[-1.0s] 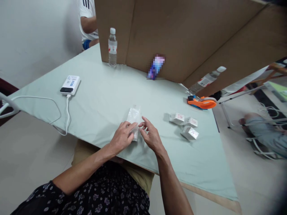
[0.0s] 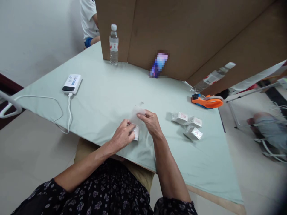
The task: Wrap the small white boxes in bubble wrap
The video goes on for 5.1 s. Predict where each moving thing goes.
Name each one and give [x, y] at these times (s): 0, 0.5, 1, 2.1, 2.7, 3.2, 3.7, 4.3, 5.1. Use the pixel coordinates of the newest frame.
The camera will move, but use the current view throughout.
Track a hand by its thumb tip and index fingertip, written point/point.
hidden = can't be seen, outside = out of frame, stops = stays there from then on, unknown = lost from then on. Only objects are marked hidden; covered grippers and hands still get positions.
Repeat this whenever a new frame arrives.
small white box: [135, 133] [133, 136] [132, 128] [135, 129] [134, 127] stops
bubble wrap sheet: [137, 121] [133, 138] [133, 130] [135, 128] [133, 126] stops
left hand: [132, 132]/[136, 128] [130, 131]/[133, 128] [126, 135]/[133, 122] [133, 129]/[134, 115] [134, 128]/[134, 115] [134, 127]/[135, 116] [133, 124]/[133, 115] [131, 123]/[132, 115] [130, 125]/[132, 115]
right hand: [138, 114]/[137, 115] [137, 141]/[132, 136] [138, 129]/[135, 126] [140, 123]/[137, 120] [137, 117]/[137, 119] [137, 122]/[135, 123] [137, 121]/[134, 121] [133, 132]/[133, 124] [134, 130]/[133, 125]

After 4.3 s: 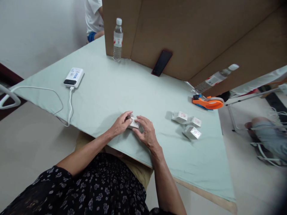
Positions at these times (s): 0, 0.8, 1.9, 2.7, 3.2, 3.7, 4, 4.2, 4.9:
left hand: [131, 120]/[133, 112] [131, 121]/[133, 112] [130, 121]/[132, 112] [126, 120]/[128, 112] [120, 124]/[123, 115] [120, 125]/[123, 117] [119, 125]/[123, 118] [120, 125]/[124, 118] [137, 127]/[135, 117]
right hand: [134, 128]/[134, 120] [134, 126]/[133, 121] [133, 127]/[137, 116] [138, 127]/[142, 117] [140, 140]/[144, 130] [143, 143]/[142, 139] [140, 127]/[143, 118] [143, 118]/[143, 114] [138, 111]/[138, 113]

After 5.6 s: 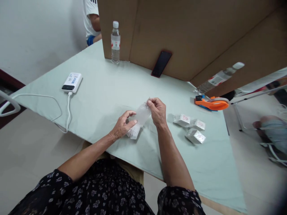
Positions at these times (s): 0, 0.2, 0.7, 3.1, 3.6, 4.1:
bubble wrap sheet: [139, 119] [139, 120] [137, 125] [137, 117] stops
left hand: [136, 121]/[136, 115] [135, 114]/[137, 116] [136, 110]/[143, 113] [129, 114]/[129, 112] [133, 112]/[131, 109] [126, 111]/[126, 113]
right hand: [147, 101]/[148, 103] [151, 100]/[150, 101] [136, 118]/[141, 115] unknown

